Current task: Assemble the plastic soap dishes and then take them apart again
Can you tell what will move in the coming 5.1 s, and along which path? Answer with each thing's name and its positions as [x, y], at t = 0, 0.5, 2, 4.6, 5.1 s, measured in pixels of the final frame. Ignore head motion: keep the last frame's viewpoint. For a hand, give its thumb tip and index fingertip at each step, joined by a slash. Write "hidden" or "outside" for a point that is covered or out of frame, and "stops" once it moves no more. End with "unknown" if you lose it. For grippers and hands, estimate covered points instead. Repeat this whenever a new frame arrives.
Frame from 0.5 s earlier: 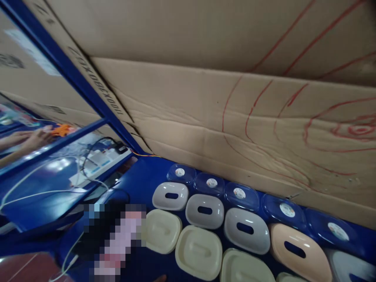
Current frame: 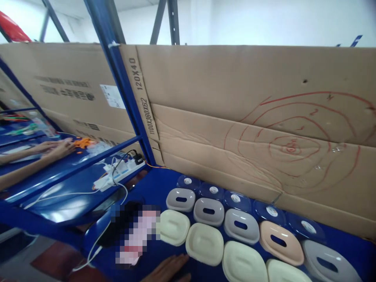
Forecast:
grey slotted soap dish tray: [181, 200] [183, 199] [176, 229] [181, 229] [179, 225]
cream soap dish base: [173, 227] [173, 227] hidden [182, 240] [180, 237]

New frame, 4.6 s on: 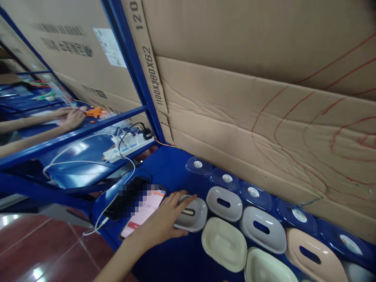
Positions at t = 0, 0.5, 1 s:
grey slotted soap dish tray: [189, 213] [186, 208] [183, 202]
left hand: [184, 235]/[196, 196] [183, 225]/[197, 199] [190, 215]/[200, 202]

